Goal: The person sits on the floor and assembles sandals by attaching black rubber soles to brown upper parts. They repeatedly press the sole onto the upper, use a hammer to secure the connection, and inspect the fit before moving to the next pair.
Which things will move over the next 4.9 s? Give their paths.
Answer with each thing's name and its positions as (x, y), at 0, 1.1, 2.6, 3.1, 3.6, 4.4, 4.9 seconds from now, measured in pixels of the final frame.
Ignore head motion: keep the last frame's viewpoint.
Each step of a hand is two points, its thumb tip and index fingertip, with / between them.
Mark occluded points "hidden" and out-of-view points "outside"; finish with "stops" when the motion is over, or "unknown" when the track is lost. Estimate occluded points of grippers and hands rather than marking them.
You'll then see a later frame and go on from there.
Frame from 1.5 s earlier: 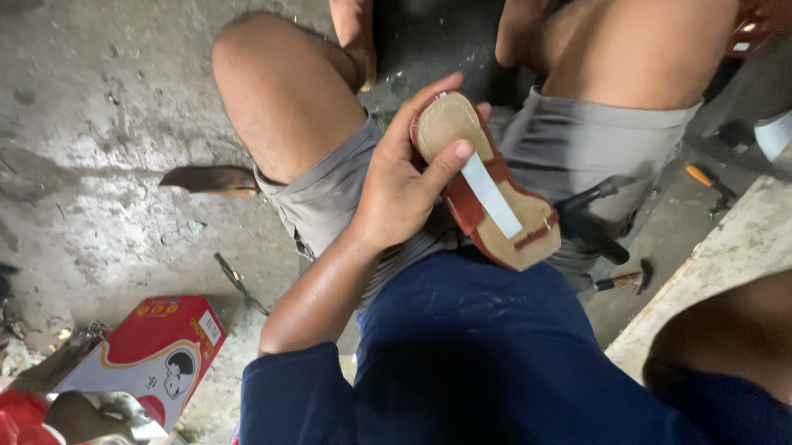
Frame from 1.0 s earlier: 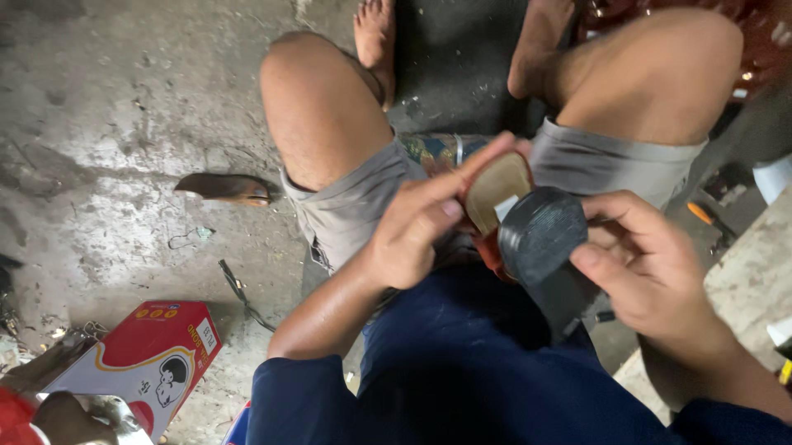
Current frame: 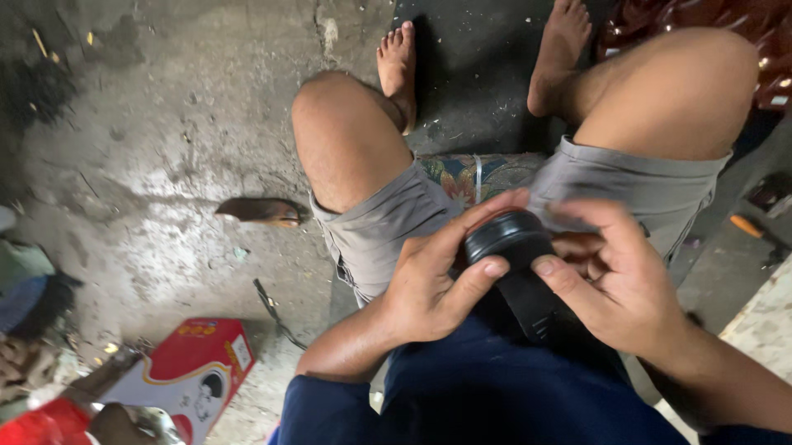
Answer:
brown sandal upper: hidden (581, 170) (517, 199) (511, 252) (515, 250) (514, 244) (501, 233)
black rubber sole: (522, 272) (598, 203) (533, 223) (523, 285) (537, 289) (540, 263) (523, 254)
left hand: (503, 263)/(501, 195) (475, 256)/(449, 200) (516, 240)/(486, 209) (490, 291)/(507, 263) (508, 312)/(512, 278) (521, 294)/(508, 246) (507, 272)/(501, 228)
right hand: (546, 269)/(547, 221) (648, 190)/(663, 166) (569, 202)/(574, 184) (557, 294)/(554, 267) (568, 303)/(567, 272) (570, 246)/(566, 227) (541, 228)/(539, 206)

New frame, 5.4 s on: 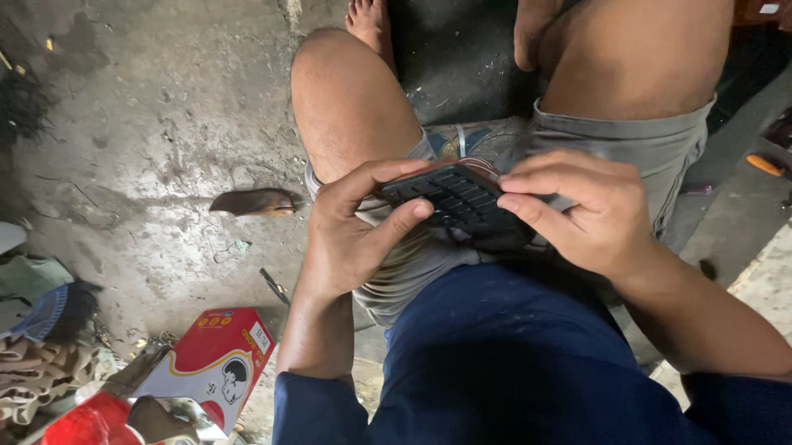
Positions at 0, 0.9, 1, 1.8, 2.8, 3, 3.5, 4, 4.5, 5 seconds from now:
brown sandal upper: (468, 167) (485, 178) (488, 175) (540, 172) (711, 358) (625, 346) (542, 235) (518, 258) (552, 265) (523, 214)
black rubber sole: (460, 204) (486, 158) (489, 155) (539, 157) (782, 270) (701, 264) (543, 213) (544, 192) (530, 242) (533, 171)
left hand: (428, 207)/(419, 168) (533, 196)/(533, 153) (538, 188)/(550, 150) (545, 175)/(539, 158) (680, 368)/(683, 294) (601, 345)/(595, 292) (503, 274)/(469, 221) (499, 265)/(484, 234) (451, 292)/(465, 230) (486, 210)/(508, 159)
right hand: (506, 201)/(510, 182) (561, 191)/(592, 142) (555, 188)/(581, 146) (592, 186)/(600, 147) (733, 386)/(778, 315) (630, 369)/(637, 302) (551, 235)/(564, 197) (517, 265)/(536, 235) (516, 273)/(535, 240) (563, 183)/(576, 148)

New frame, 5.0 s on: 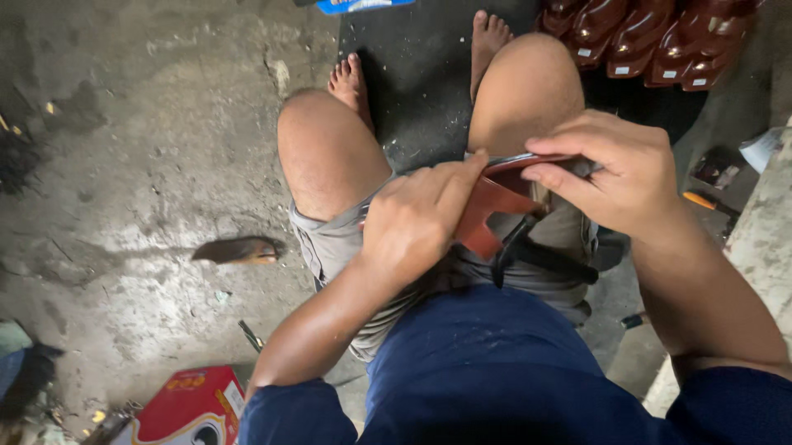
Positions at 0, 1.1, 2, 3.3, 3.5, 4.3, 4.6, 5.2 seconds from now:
brown sandal upper: (495, 200) (462, 187) (452, 170) (476, 219) (477, 221) (478, 249) (484, 258) (474, 248)
black rubber sole: (501, 162) (470, 132) (457, 154) (489, 219) (491, 221) (501, 247) (514, 256) (494, 247)
black-handled hammer: (542, 256) (542, 256) (542, 256) (566, 262) (566, 258) (587, 247) (610, 255) (582, 256)
left hand: (463, 199)/(478, 149) (446, 185)/(428, 132) (405, 184)/(356, 115) (483, 270)/(448, 157) (481, 270)/(450, 162) (492, 256)/(471, 161) (495, 278)/(484, 178) (485, 265)/(462, 162)
right hand: (528, 173)/(535, 141) (499, 195)/(508, 197) (514, 234)/(522, 199) (526, 284)/(523, 270) (524, 280)/(520, 266) (544, 267)/(543, 248) (552, 284)/(543, 262) (537, 268)/(534, 253)

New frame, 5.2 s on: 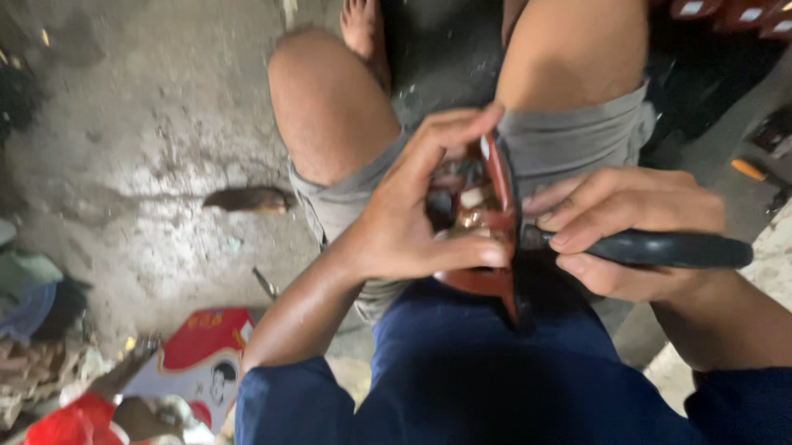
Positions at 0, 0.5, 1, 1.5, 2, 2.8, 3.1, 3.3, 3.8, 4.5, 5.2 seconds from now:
brown sandal upper: (493, 229) (510, 238) (489, 219) (515, 231) (488, 219) (468, 221) (464, 224) (462, 225) (465, 220) (468, 178) (494, 194)
black rubber sole: (516, 229) (539, 239) (516, 212) (553, 226) (513, 222) (484, 227) (477, 228) (477, 227) (477, 219) (488, 185) (513, 185)
black-handled hammer: (625, 247) (667, 248) (647, 232) (702, 237) (617, 256) (590, 274) (586, 276) (589, 268) (585, 235) (564, 287) (613, 237)
left hand: (503, 248)/(486, 124) (522, 258)/(522, 159) (507, 223)/(510, 180) (538, 260)/(545, 200) (510, 268)/(526, 177) (507, 276)/(515, 225) (508, 280)/(511, 244) (504, 283)/(516, 243) (512, 282)/(525, 200) (502, 232)/(440, 114) (504, 253)/(498, 175)
right hand: (565, 254)/(564, 237) (595, 276)/(586, 253) (566, 238)/(570, 224) (631, 265)/(613, 242) (556, 263)/(559, 251) (540, 278)/(545, 272) (541, 281)/(545, 271) (544, 283)/(548, 274) (536, 267)/(522, 253) (515, 266)/(537, 241) (559, 255)/(555, 236)

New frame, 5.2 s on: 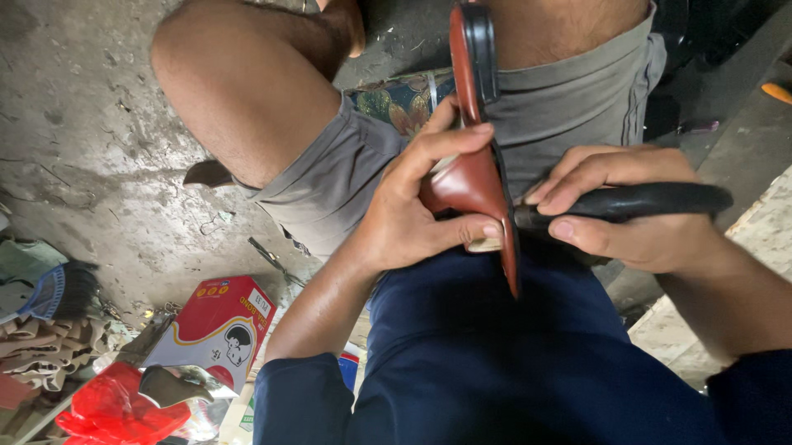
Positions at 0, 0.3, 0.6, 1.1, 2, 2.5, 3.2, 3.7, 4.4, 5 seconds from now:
brown sandal upper: (476, 167) (486, 165) (500, 198) (510, 200) (468, 101) (537, 127) (571, 143) (566, 151) (532, 167) (535, 185)
black rubber sole: (497, 155) (504, 146) (517, 179) (527, 177) (559, 130) (543, 88) (570, 96) (565, 106) (517, 119) (521, 139)
black-handled hammer: (616, 204) (639, 188) (630, 226) (644, 189) (589, 187) (565, 186) stops
left hand: (494, 231)/(478, 146) (511, 234)/(480, 119) (491, 206)/(451, 72) (501, 207)/(483, 93) (557, 184)/(649, 165) (409, 110)/(401, 67) (458, 165)/(453, 120) (460, 202)/(468, 146) (445, 177)/(461, 142) (463, 211)/(471, 172)
right hand: (554, 230)/(549, 209) (568, 233)/(559, 210) (560, 238)/(564, 221) (577, 214)/(575, 195) (608, 206)/(615, 129) (653, 135)/(666, 88) (673, 113)/(686, 67) (674, 110)/(688, 62) (529, 152)/(541, 121) (541, 195)/(550, 149)

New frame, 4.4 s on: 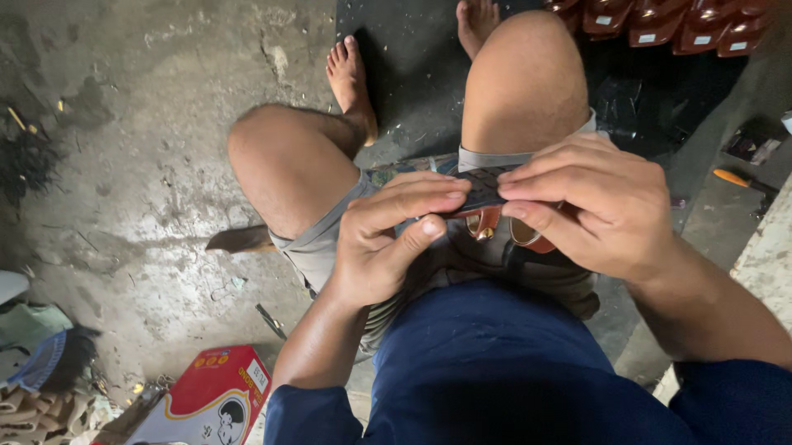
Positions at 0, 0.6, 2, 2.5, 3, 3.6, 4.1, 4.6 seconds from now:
brown sandal upper: (507, 222) (500, 229) (575, 283) (559, 225) (566, 153) outside outside hidden
black rubber sole: (495, 188) (499, 202) (599, 188) (555, 176) (544, 149) hidden hidden hidden
left hand: (443, 227)/(455, 202) (457, 253)/(463, 224) (506, 274)/(525, 196) (495, 256)/(496, 176) (444, 224)/(416, 155) (283, 99)/(269, 85) (239, 96)/(222, 83) (264, 37)/(235, 22)
right hand: (505, 212)/(512, 191) (517, 246)/(521, 211) (759, 114)/(747, 98) (567, 201)/(583, 176) (656, 113)/(665, 88) (714, 115)/(711, 106) (744, 30)/(750, 16) (697, 126)/(688, 133)

